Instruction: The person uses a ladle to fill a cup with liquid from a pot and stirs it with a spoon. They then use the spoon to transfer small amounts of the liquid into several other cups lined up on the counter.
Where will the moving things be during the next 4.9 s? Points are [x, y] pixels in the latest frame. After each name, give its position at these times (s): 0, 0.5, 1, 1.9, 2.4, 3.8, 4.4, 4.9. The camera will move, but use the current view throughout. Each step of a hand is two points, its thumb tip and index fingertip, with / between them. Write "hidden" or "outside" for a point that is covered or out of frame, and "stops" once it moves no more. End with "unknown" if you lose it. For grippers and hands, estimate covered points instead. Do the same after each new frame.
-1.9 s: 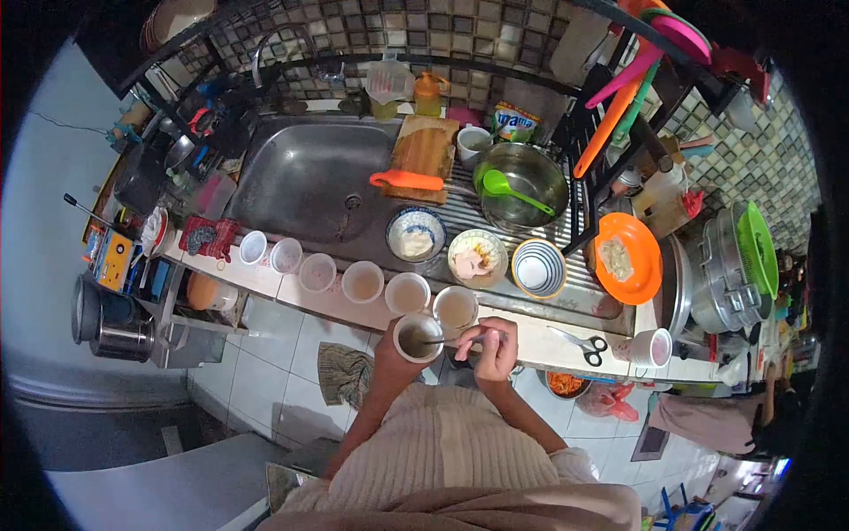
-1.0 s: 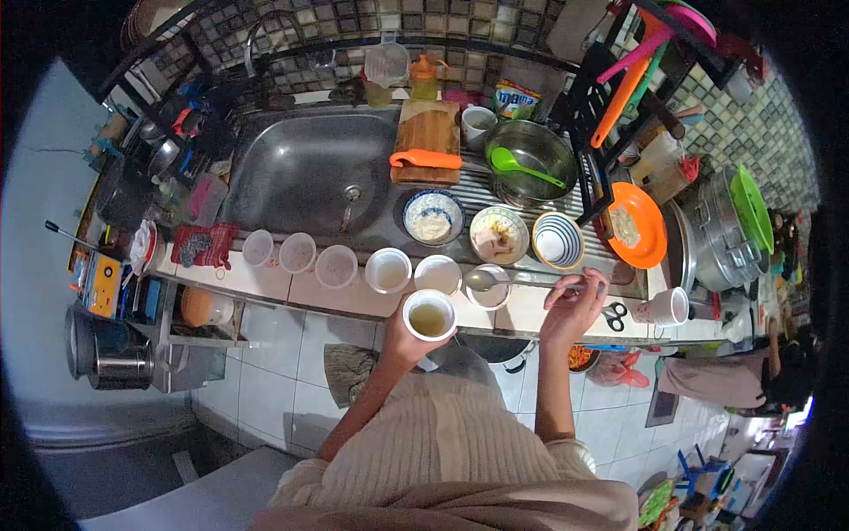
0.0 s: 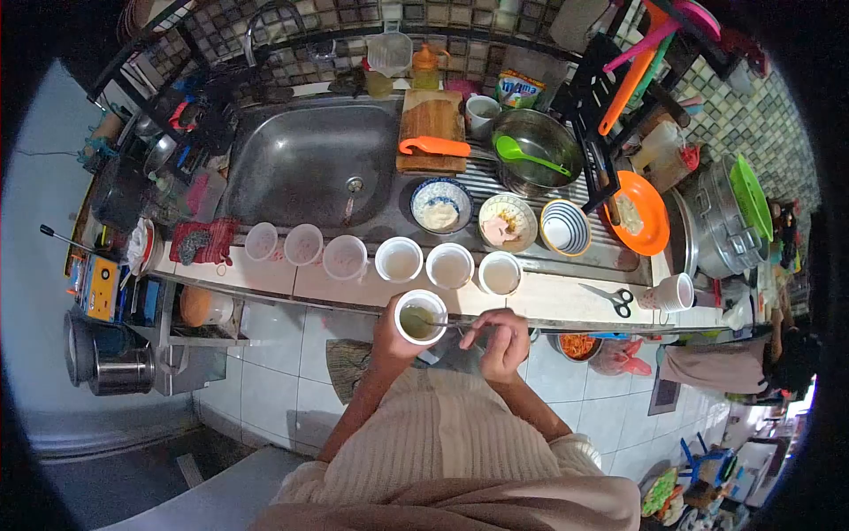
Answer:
white plastic cup of broth: [421, 317] [394, 307] [386, 312] [456, 305] [451, 308] [402, 327] [399, 326] [393, 327]
long metal spoon: [451, 325] [446, 290] [438, 256] [507, 305] [551, 275] [510, 263] [535, 279] [462, 259]
left hand: [440, 331]/[417, 295] [423, 318]/[393, 289] [412, 320]/[382, 294] [478, 321]/[457, 285] [475, 327]/[456, 288] [428, 340]/[401, 306] [426, 338]/[397, 304] [420, 339]/[389, 306]
right hand: [502, 330]/[491, 317] [525, 266]/[508, 264] [497, 266]/[485, 250] [582, 285]/[571, 276] [623, 279]/[611, 269] [527, 244]/[523, 249] [578, 295]/[562, 285] [468, 254]/[471, 251]

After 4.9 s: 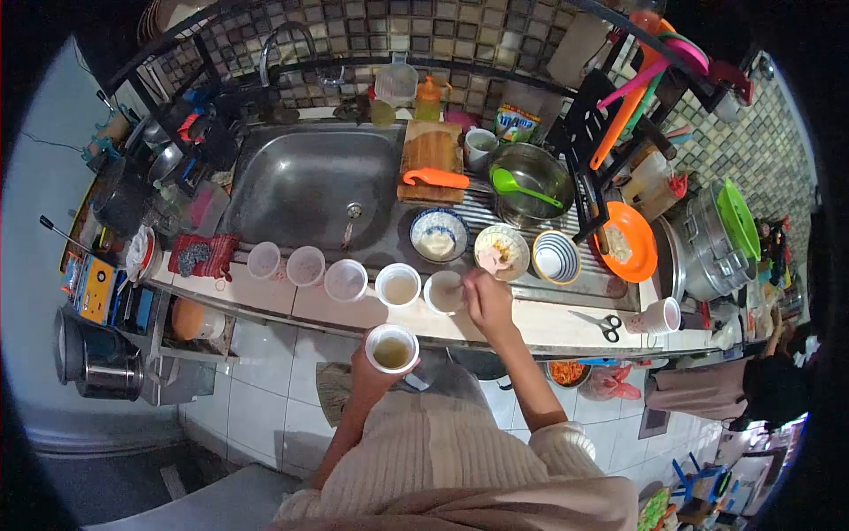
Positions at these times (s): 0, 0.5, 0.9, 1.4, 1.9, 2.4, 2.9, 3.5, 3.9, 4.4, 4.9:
white plastic cup of broth: [391, 349] [381, 345] [375, 346] [371, 346] [368, 345] [367, 346] [379, 342] [373, 360] [371, 360] [367, 361] [380, 363]
long metal spoon: [459, 285] [448, 286] [468, 292] [402, 280] [402, 284] [421, 296] [439, 286] [450, 291] [449, 290] [490, 288] [505, 302]
left hand: [416, 361]/[388, 328] [406, 356]/[379, 325] [402, 356]/[373, 325] [397, 359]/[368, 327] [394, 357]/[366, 328] [393, 356]/[367, 330] [407, 352]/[378, 325] [401, 371]/[372, 342] [397, 370]/[369, 343] [395, 373]/[364, 342] [405, 376]/[379, 344]
right hand: [465, 281]/[468, 278] [451, 288]/[453, 284] [503, 292]/[497, 285] [413, 263]/[412, 265] [412, 281]/[409, 280] [448, 312]/[443, 316] [499, 328]/[494, 311] [453, 298]/[454, 294] [453, 300]/[454, 301] [551, 309]/[549, 302] [522, 297]/[518, 296]

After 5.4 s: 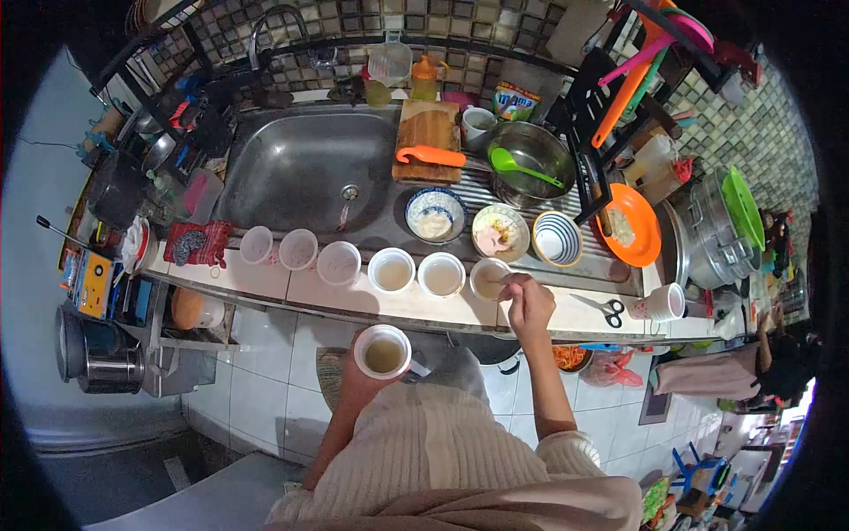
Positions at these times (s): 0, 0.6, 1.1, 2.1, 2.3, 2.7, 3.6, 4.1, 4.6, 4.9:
white plastic cup of broth: [382, 353] [402, 352] [390, 352] [430, 348] [444, 351] [498, 342] [555, 296] [556, 293] [556, 303] [572, 309]
long metal spoon: [503, 281] [507, 285] [497, 292] [544, 280] [543, 280] [565, 276] [598, 296] [576, 306] [574, 321] [586, 340]
left hand: [408, 367]/[383, 334] [426, 371]/[401, 333] [416, 369]/[391, 334] [454, 370]/[436, 327] [467, 372]/[448, 328] [518, 366]/[507, 322] [571, 306]/[556, 276] [571, 307]/[552, 275] [566, 319]/[548, 286] [585, 330]/[565, 282]
right hand: [518, 277]/[512, 281] [533, 288]/[525, 286] [501, 290]/[501, 291] [615, 310]/[600, 297] [619, 300]/[602, 291] [635, 280]/[626, 264] [601, 298]/[604, 290] [645, 304]/[648, 303] [608, 217]/[605, 211] [545, 173]/[543, 170]

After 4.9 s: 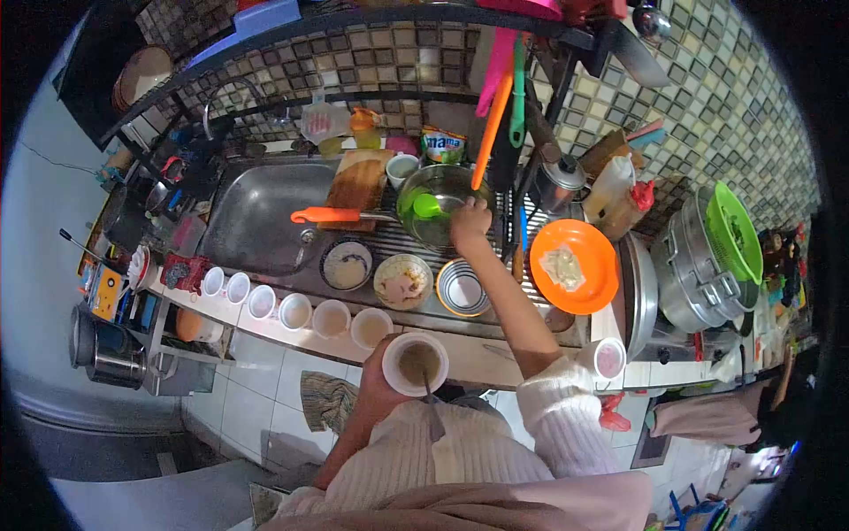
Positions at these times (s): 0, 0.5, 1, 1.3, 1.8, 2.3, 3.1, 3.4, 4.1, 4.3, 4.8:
white plastic cup of broth: [415, 365] [350, 254] [371, 193] [391, 195] [408, 194] [413, 191] [397, 189] [404, 192] [407, 187] [397, 177] [397, 188]
long metal spoon: [430, 398] [360, 280] [380, 192] [398, 193] [409, 166] [421, 162] [406, 155] [413, 157] [418, 150] [409, 139] [407, 152]
green plastic ladle: [440, 210] [435, 205] [447, 199] [452, 202] [452, 188] [445, 192] [452, 224] [465, 208] [464, 205] [460, 223] [463, 216]
left hand: [433, 387]/[410, 337] [371, 284]/[350, 234] [389, 212]/[370, 180] [410, 208]/[391, 188] [426, 204]/[401, 186] [431, 203]/[408, 180] [414, 201]/[392, 178] [419, 203]/[399, 183] [425, 200]/[406, 176] [418, 190]/[397, 166] [415, 199]/[395, 176]
right hand: [458, 218]/[462, 213] [450, 203]/[449, 202] [451, 202]/[454, 200] [461, 203]/[464, 201] [460, 192]/[466, 187] [439, 218]/[443, 210] [464, 221]/[467, 217] [473, 212]/[478, 205] [456, 235]/[458, 224] [454, 237]/[458, 227] [467, 219]/[473, 214]

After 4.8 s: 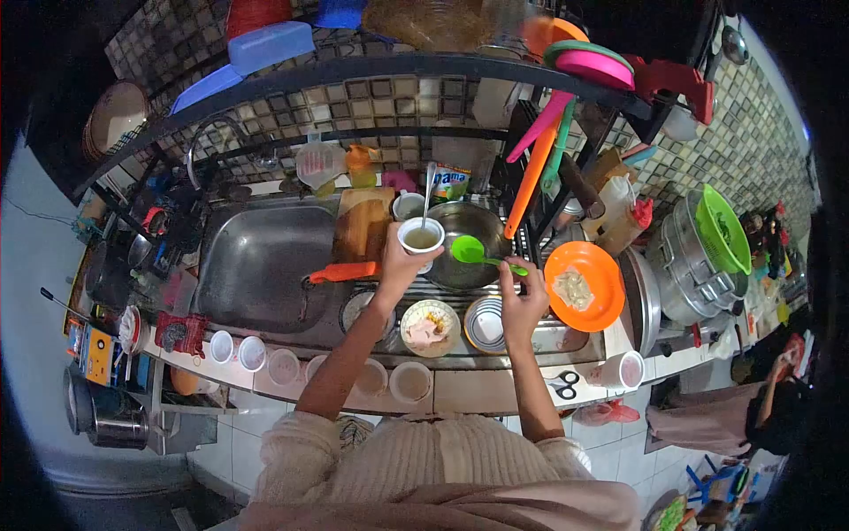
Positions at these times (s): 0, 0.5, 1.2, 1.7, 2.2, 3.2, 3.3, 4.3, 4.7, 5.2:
white plastic cup of broth: [421, 238] [436, 241] [431, 242] [459, 338] [498, 400] [464, 384] stops
long metal spoon: [427, 198] [442, 202] [440, 200] [477, 279] [536, 394] [483, 395] [479, 387] [507, 381] [509, 377] [500, 390]
green plastic ladle: [486, 258] [480, 247] [458, 278] [453, 252] stops
left hand: [440, 248]/[416, 224] [455, 256]/[429, 231] [450, 255]/[428, 231] [486, 359]/[452, 314] [515, 413]/[493, 382] [484, 392]/[457, 370] stops
right hand: [503, 268]/[508, 263] [486, 281]/[491, 275] [476, 303]/[492, 280] [500, 285]/[494, 265] [541, 386]/[535, 390] [475, 401]/[477, 394] [478, 386]/[477, 377] [537, 358]/[532, 350] [545, 358]/[544, 349] [519, 370]/[516, 363]

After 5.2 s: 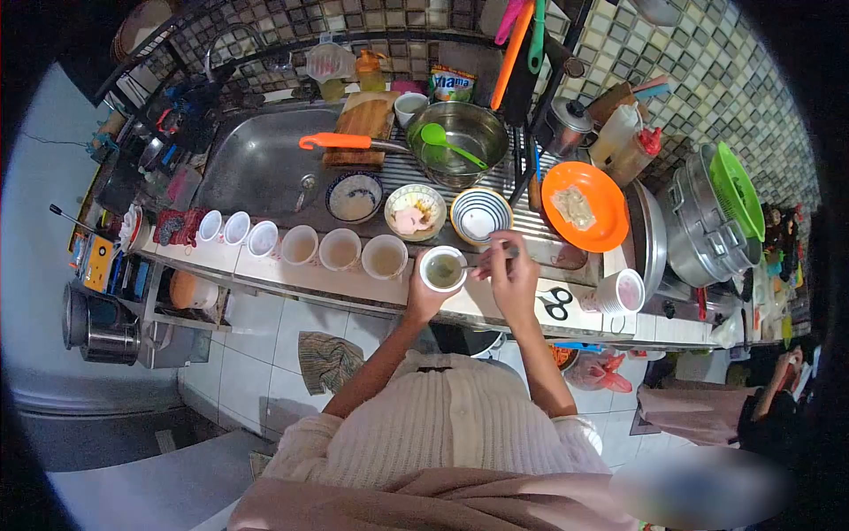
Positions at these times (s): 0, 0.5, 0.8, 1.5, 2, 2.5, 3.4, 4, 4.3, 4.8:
long metal spoon: [475, 265] [454, 265] [455, 265] [439, 267] [445, 262] [449, 262] [459, 245] [458, 233] [458, 227] [457, 217]
left hand: [463, 284]/[441, 250] [461, 283]/[439, 251] [461, 283]/[438, 249] [461, 279]/[439, 247] [462, 281]/[438, 246] [463, 277]/[439, 243] [452, 283]/[426, 257] [403, 343]/[404, 321] [374, 336]/[380, 318] [360, 344]/[373, 325]
right hand: [498, 243]/[496, 237] [455, 242]/[454, 242] [453, 240]/[453, 242] [445, 243]/[444, 244] [442, 253]/[449, 250] [446, 247]/[450, 245] [466, 198]/[465, 190] [360, 203]/[352, 203] [360, 204]/[357, 202] [354, 172]/[340, 170]

